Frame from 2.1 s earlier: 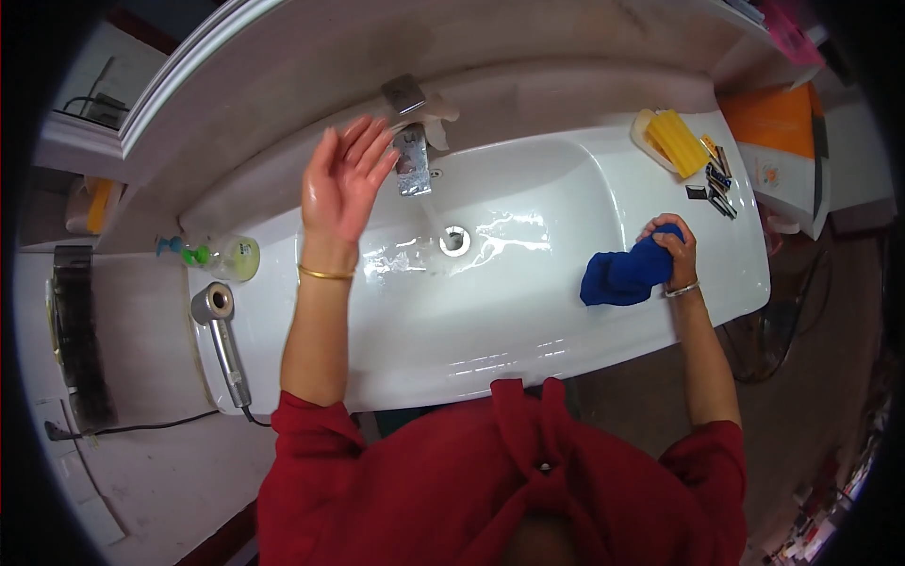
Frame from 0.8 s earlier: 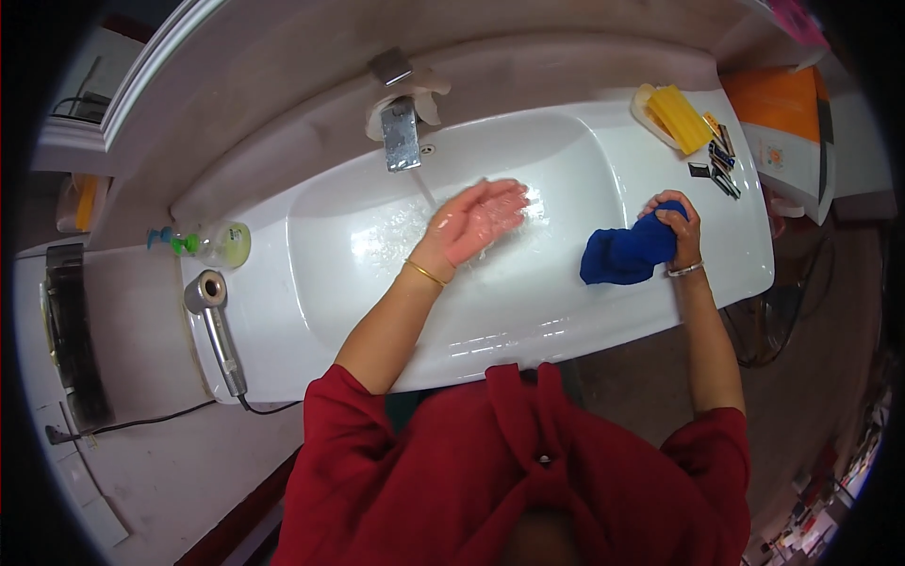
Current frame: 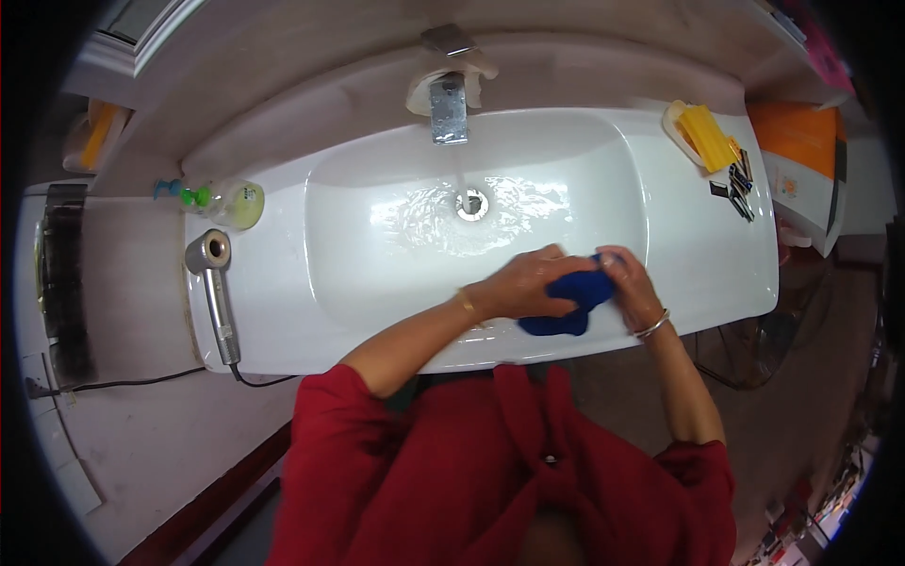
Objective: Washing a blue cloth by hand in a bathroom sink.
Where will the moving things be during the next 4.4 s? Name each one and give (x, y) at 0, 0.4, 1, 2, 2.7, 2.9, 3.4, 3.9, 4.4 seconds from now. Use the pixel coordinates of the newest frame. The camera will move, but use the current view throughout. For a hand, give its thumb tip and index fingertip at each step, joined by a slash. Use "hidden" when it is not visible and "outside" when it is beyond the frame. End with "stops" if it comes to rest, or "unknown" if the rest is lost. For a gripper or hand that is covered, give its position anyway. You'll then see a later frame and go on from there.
blue cloth: (568, 299) (352, 258) (403, 214) (531, 171) (448, 194) (485, 205) (593, 235) (569, 250) (493, 227)
left hand: (566, 311)/(588, 261) (355, 263)/(338, 231) (393, 236)/(376, 214) (512, 204)/(521, 176) (441, 222)/(437, 194) (507, 228)/(506, 198) (468, 217)/(461, 198) (454, 200)/(449, 196) (466, 208)/(473, 216)
right hand: (608, 260)/(602, 249) (568, 302)/(571, 287) (572, 287)/(573, 276) (607, 236)/(609, 226) (481, 151)/(461, 156) (493, 163)/(469, 177) (618, 208)/(597, 204) (591, 220)/(581, 217) (529, 207)/(534, 211)

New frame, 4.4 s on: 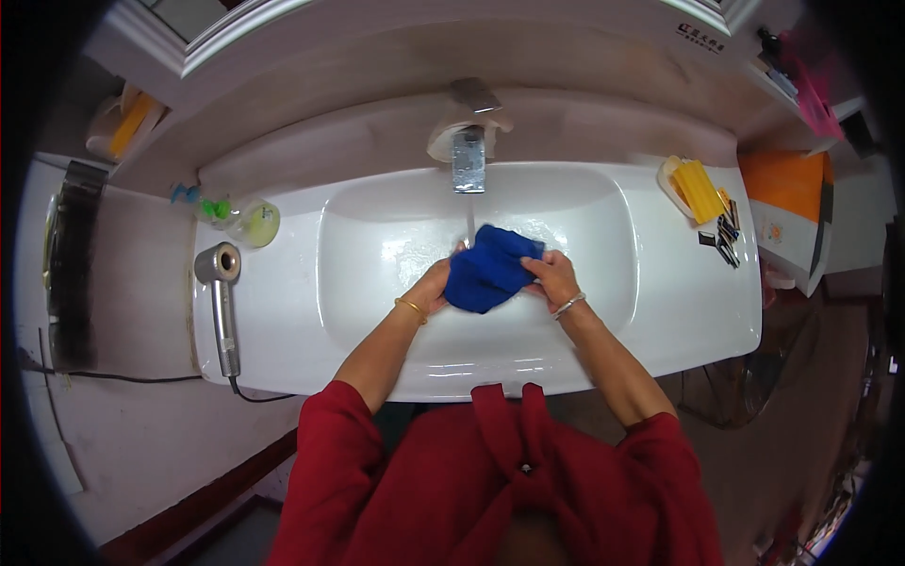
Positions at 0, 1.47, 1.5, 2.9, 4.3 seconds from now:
blue cloth: (491, 269) (539, 290) (535, 290) (385, 254) (466, 261)
left hand: (466, 250)/(473, 257) (545, 369)/(560, 348) (563, 380)/(581, 353) (335, 208)/(309, 194) (454, 277)/(454, 234)
right hand: (525, 252)/(530, 255) (639, 368)/(631, 360) (630, 371)/(625, 365) (624, 344)/(614, 346) (520, 281)/(519, 261)

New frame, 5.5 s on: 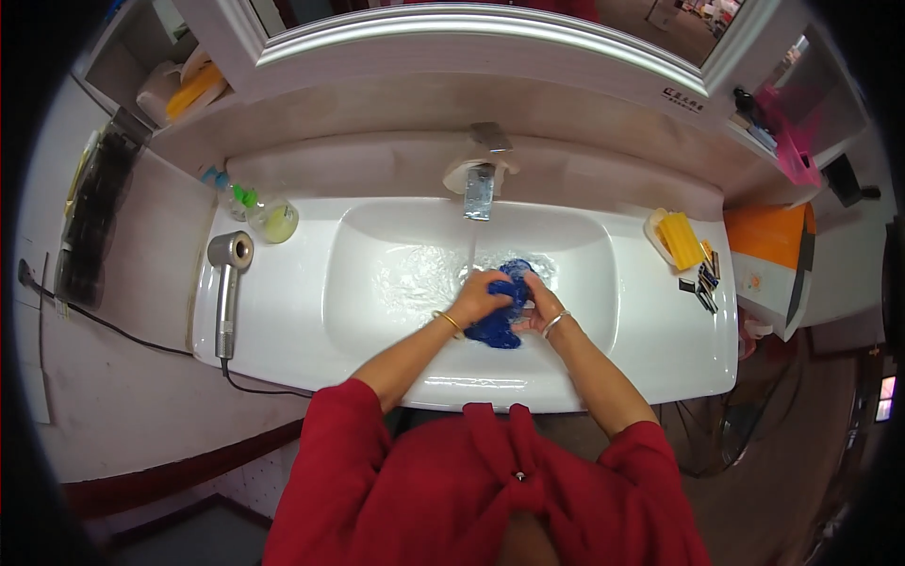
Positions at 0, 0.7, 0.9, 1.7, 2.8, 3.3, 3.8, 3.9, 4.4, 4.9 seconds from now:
blue cloth: (501, 306) (489, 280) (479, 298) (516, 297) (485, 298) (496, 291) (503, 294) (487, 291) (483, 290) (519, 295)
left hand: (508, 302)/(508, 285) (440, 282)/(434, 272) (408, 309)/(399, 301) (519, 300)/(511, 276) (430, 341)/(427, 334) (470, 311)/(471, 285) (490, 286)/(479, 266) (447, 286)/(438, 256) (481, 294)/(489, 278) (525, 308)/(522, 279)
right hand: (523, 276)/(516, 279) (552, 276)/(558, 266) (563, 298)/(567, 283) (519, 282)/(505, 278) (585, 308)/(576, 310) (521, 274)/(528, 274) (514, 271)/(501, 269) (537, 269)/(530, 263) (534, 259)/(518, 267) (513, 270)/(497, 270)

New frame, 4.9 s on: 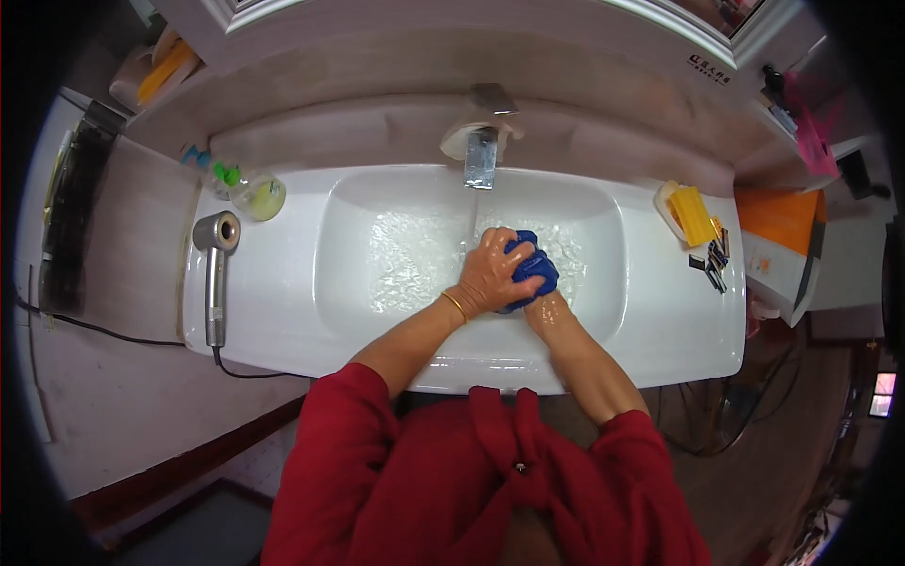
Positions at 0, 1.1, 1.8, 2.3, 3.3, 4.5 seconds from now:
blue cloth: (527, 267) (454, 258) (438, 247) (465, 254) (468, 260) (532, 249)
left hand: (534, 282)/(532, 251) (416, 290)/(419, 260) (508, 304)/(507, 273) (430, 251)/(443, 236) (491, 332)/(494, 319) (484, 245)/(486, 216)
right hand: (521, 241)/(504, 241) (538, 275)/(542, 265) (520, 300)/(516, 268) (546, 258)/(544, 251) (494, 312)/(510, 283) (620, 243)/(613, 220)

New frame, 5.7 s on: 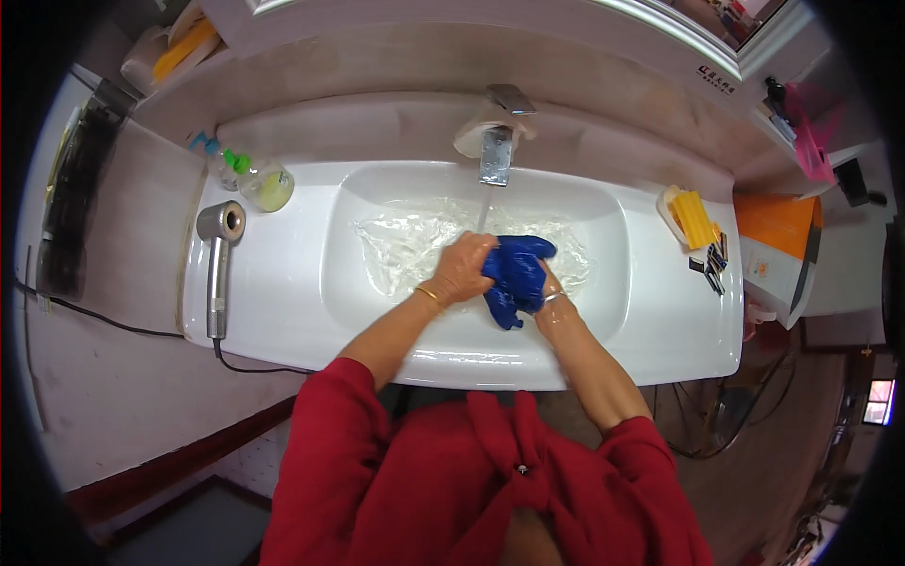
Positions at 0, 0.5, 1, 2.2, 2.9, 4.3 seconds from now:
blue cloth: (516, 275) (492, 263) (490, 276) (444, 264) (464, 266) (512, 321)
left hand: (490, 271)/(496, 245) (450, 255)/(458, 232) (470, 260)/(495, 231) (407, 196)/(437, 192) (415, 216)/(429, 192) (516, 332)/(522, 326)
right hand: (521, 251)/(510, 248) (553, 263)/(552, 269) (468, 272)/(449, 259) (475, 261)/(432, 267) (489, 265)/(450, 265) (499, 255)/(475, 278)

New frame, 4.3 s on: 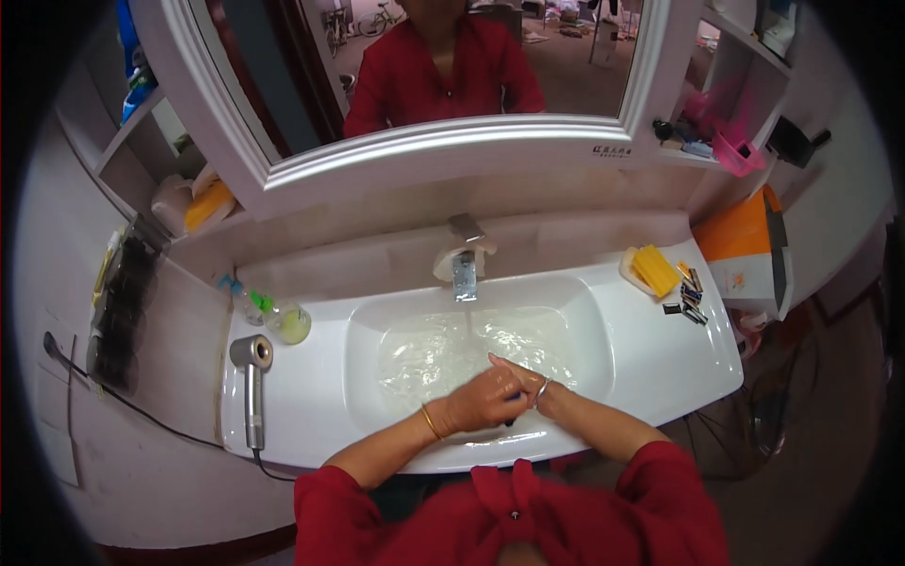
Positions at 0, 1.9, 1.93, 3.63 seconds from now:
blue cloth: (511, 405) (444, 391) (444, 393) (589, 393)
left hand: (512, 411)/(515, 405) (471, 372)/(458, 372) (471, 376)/(456, 374) (426, 369)/(422, 364)
right hand: (490, 354)/(476, 377) (434, 422)/(425, 413) (433, 424)/(425, 415) (631, 367)/(629, 357)

